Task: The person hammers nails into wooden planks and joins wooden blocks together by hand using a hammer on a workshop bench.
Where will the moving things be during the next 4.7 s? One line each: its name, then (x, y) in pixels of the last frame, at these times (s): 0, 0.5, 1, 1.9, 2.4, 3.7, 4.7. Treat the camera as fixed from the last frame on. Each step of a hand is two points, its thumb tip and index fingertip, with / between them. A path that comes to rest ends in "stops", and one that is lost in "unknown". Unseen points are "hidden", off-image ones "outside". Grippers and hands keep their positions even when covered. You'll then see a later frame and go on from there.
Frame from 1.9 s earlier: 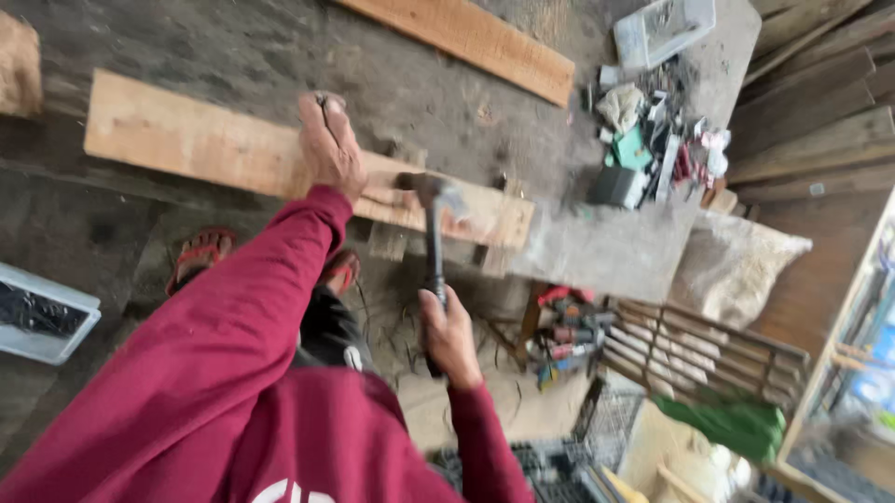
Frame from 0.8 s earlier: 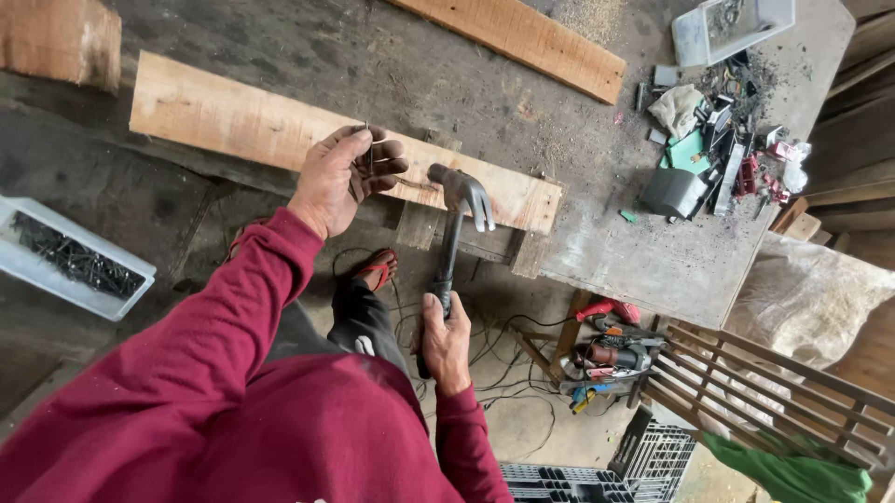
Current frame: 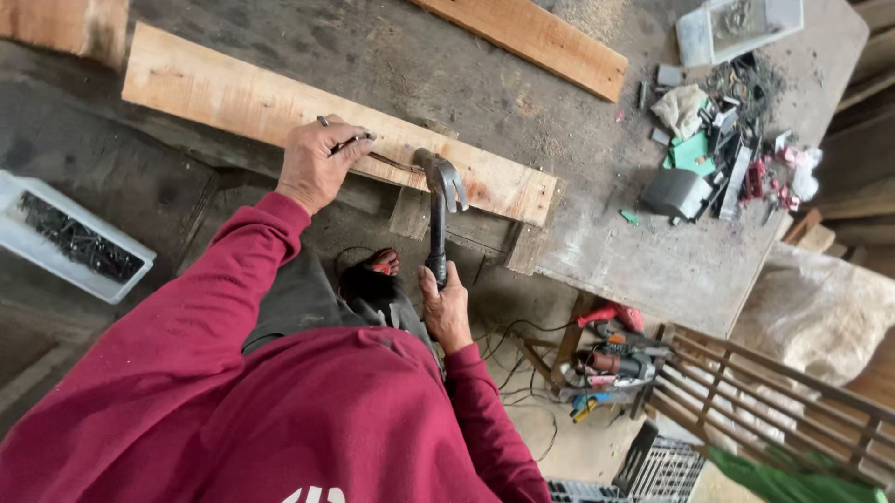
claw hammer with black handle: (438, 231) (409, 217) (414, 212) (455, 201) (526, 190) (393, 193) (572, 227)
pale wooden plank with a crack: (340, 126) (340, 126) (340, 126) (326, 115) (330, 123) (317, 112) (317, 118)
steel nail: (364, 137) (367, 124) (363, 114) hidden hidden hidden hidden
left hand: (372, 144)/(368, 132) (363, 131)/(364, 119) (354, 113)/(360, 105) (334, 60)/(318, 76) (339, 65)/(326, 82) (336, 64)/(322, 72) (195, 196)/(213, 208)
right hand: (422, 267)/(427, 275) (385, 255)/(391, 264) (385, 258)/(387, 271) (410, 243)/(411, 257) (446, 252)/(434, 260) (375, 241)/(384, 257) (552, 268)/(571, 266)

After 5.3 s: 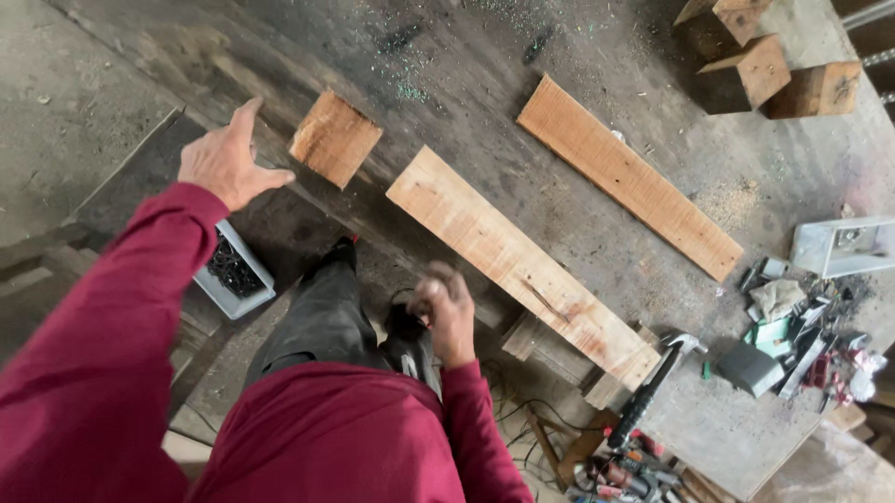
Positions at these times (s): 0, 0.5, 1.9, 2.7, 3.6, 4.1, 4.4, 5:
claw hammer with black handle: (649, 388) (649, 388) (649, 388) (649, 388) (649, 388) (649, 388) (649, 388) (673, 402)
pale wooden plank with a crack: (517, 265) (504, 239) (512, 259) (515, 254) (515, 254) (511, 248) (516, 259) (516, 259)
reddish wooden block: (336, 138) (392, 158) (399, 191) hidden hidden hidden hidden hidden
left hand: (290, 176)/(254, 99) (368, 178)/(406, 116) (395, 171)/(402, 145) (411, 168)/(411, 150) (405, 166)/(401, 147) (400, 167)/(387, 119) (382, 158)/(374, 123) (474, 353)/(482, 354)
right hand: (432, 285)/(429, 270) (450, 220)/(440, 221) (422, 244)/(446, 235) (428, 209)/(428, 185) (426, 216)/(423, 197) (406, 222)/(448, 200) (414, 275)/(442, 252) (652, 434)/(672, 434)

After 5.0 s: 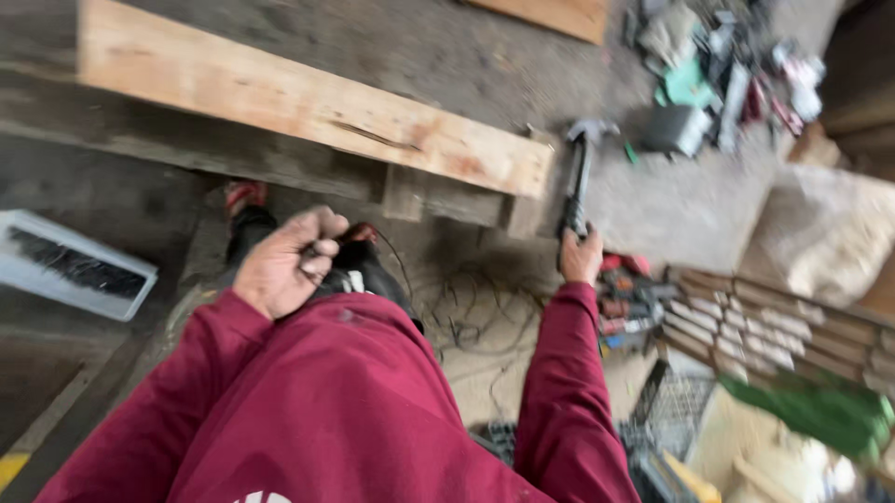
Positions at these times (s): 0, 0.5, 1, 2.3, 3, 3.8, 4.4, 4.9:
claw hammer with black handle: (579, 186) (594, 176) (280, 175) (166, 105) (218, 159) (214, 154) outside outside
reddish wooden block: hidden (124, 92) hidden hidden hidden (12, 18) (36, 20) (39, 20)
steel nail: hidden hidden (148, 109) (140, 23) (147, 35) stops
left hand: (306, 218)/(317, 216) (231, 220)/(253, 219) (121, 82)/(134, 81) (135, 20)/(129, 8) outside (53, 39)/(30, 43) (60, 48)/(64, 42) (58, 43)/(69, 39)
right hand: (570, 225)/(590, 216) (574, 215)/(575, 219) (257, 235)/(269, 238) (179, 175)/(201, 196) (223, 215)/(227, 234) (240, 209)/(242, 235) (70, 56)/(137, 82) (34, 52)/(113, 77)

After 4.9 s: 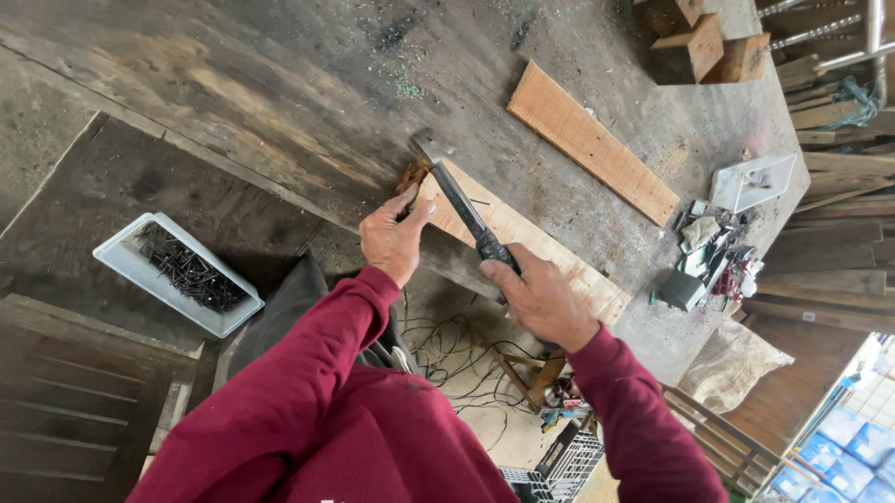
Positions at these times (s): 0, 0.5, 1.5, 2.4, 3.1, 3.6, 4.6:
claw hammer with black handle: (473, 222) (503, 311) (482, 301) (481, 295) (724, 488) (588, 392) (466, 270)
pale wooden plank with a crack: (517, 238) (508, 246) (516, 252) (521, 255) (521, 255) (519, 257) (525, 242)
left hand: (429, 202)/(414, 183) (451, 137)/(414, 150) (449, 137)/(421, 155) (441, 130)/(414, 145) (438, 130)/(405, 139) (441, 128)/(408, 137) (417, 115)/(407, 122)
right hand: (486, 262)/(496, 269) (476, 360)/(476, 361) (518, 332)/(527, 306) (464, 339)/(466, 342) (629, 428)/(593, 390) (557, 403)/(544, 361) (448, 307)/(438, 311)

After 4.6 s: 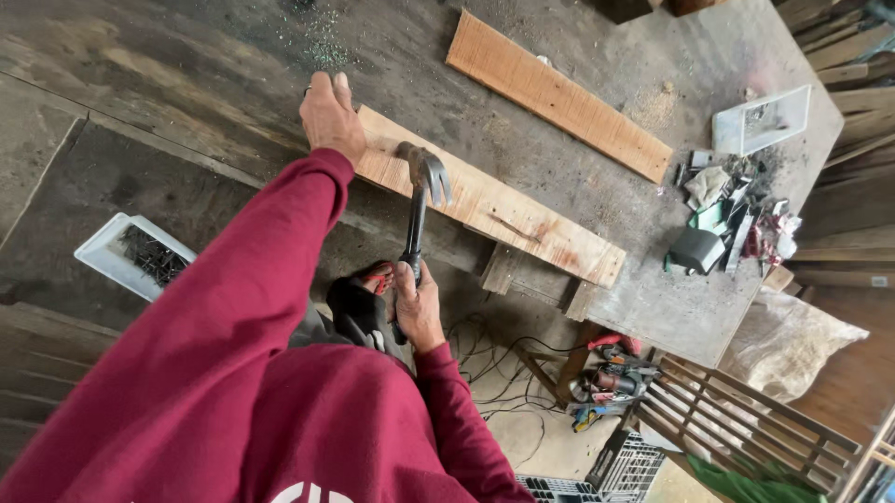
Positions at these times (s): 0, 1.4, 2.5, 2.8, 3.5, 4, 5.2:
claw hammer with black handle: (415, 231) (412, 256) (582, 315) (440, 244) (655, 423) (563, 330) (604, 296)
pale wooden plank with a crack: (478, 200) (486, 200) (471, 207) (469, 209) (467, 193) (468, 191) (490, 241)
left hand: (339, 81)/(334, 92) (380, 150)/(380, 137) (386, 105)/(381, 123) (383, 101)/(380, 125) (380, 102)/(380, 122) (373, 96)/(379, 120) (488, 265)/(518, 205)
right hand: (399, 268)/(394, 277) (399, 280)/(396, 288) (469, 341)/(453, 300) (419, 275)/(414, 292) (522, 348)/(503, 301) (431, 276)/(425, 264) (615, 324)/(632, 321)

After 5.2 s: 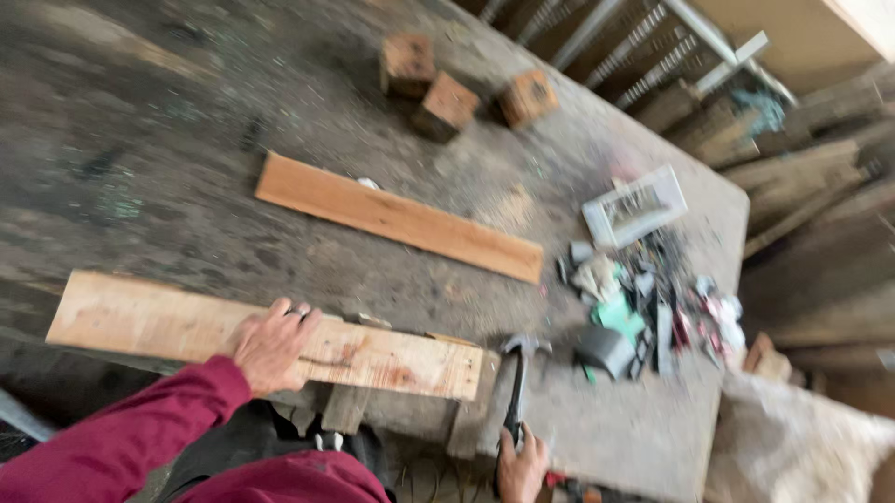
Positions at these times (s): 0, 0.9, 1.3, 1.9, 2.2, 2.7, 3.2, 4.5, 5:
claw hammer with black handle: (516, 391) hidden hidden (506, 422) stops
pale wooden plank with a crack: (273, 342) outside hidden hidden hidden hidden hidden hidden hidden
wooden block with dark nail marks: (407, 64) (407, 64) (407, 64) (339, 131) (249, 270) (251, 281) (252, 285) (254, 270) (250, 285)
brown wooden block: (445, 108) (445, 108) (445, 108) (413, 167) (315, 299) (303, 304) stops
left hand: (297, 371)/(320, 301) (144, 17)/outside (314, 85)/(308, 28) (314, 146)/(324, 88) (219, 286)/(245, 224) (217, 302)/(248, 232) (220, 309)/(249, 233) (236, 302)/(260, 234) (221, 309)/(240, 241)
right hand: (503, 423)/(525, 416) (342, 266)/(346, 252) (437, 136)/(471, 79) (399, 177)/(443, 128) (313, 310)/(340, 251) (302, 322)/(316, 263) (289, 326)/(315, 265) stops

